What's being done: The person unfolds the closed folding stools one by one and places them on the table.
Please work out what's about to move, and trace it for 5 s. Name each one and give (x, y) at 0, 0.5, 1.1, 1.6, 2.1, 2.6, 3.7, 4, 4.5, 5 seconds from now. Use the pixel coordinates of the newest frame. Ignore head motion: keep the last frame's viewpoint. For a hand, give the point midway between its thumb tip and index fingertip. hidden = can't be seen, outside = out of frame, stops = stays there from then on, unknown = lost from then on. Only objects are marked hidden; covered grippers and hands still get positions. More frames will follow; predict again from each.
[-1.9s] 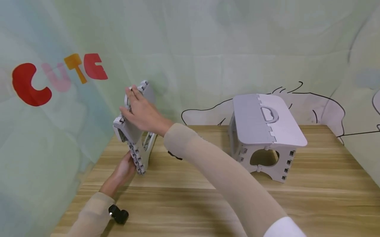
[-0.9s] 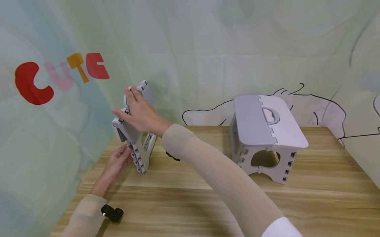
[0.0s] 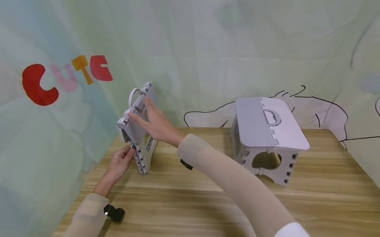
gray plastic folding stool: (139, 130) (140, 129) (140, 129) (140, 128) (140, 128) (140, 128) (145, 129) stops
right hand: (134, 104) (148, 128) (133, 148) (134, 153) (135, 154) (137, 155) (144, 154) (145, 155) (147, 155) (149, 155)

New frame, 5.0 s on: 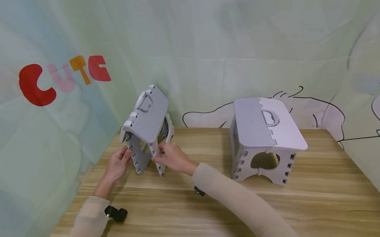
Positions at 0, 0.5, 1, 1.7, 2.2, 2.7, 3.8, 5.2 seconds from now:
gray plastic folding stool: (147, 129) (148, 130) (149, 130) (150, 130) (151, 131) (152, 131) (154, 131) (155, 132)
right hand: (148, 155) (151, 155) (153, 155) (155, 155) (156, 154) (158, 155) (161, 154) (165, 155)

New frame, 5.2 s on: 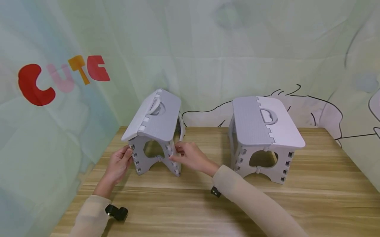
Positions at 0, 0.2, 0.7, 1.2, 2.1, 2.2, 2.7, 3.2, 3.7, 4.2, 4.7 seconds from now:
left hand: (128, 146) (128, 146) (128, 146) (121, 141) (127, 115) (131, 114) (140, 111) stops
right hand: (164, 154) (165, 154) (165, 153) (167, 150) (166, 115) (162, 113) (155, 110) (154, 112) unknown

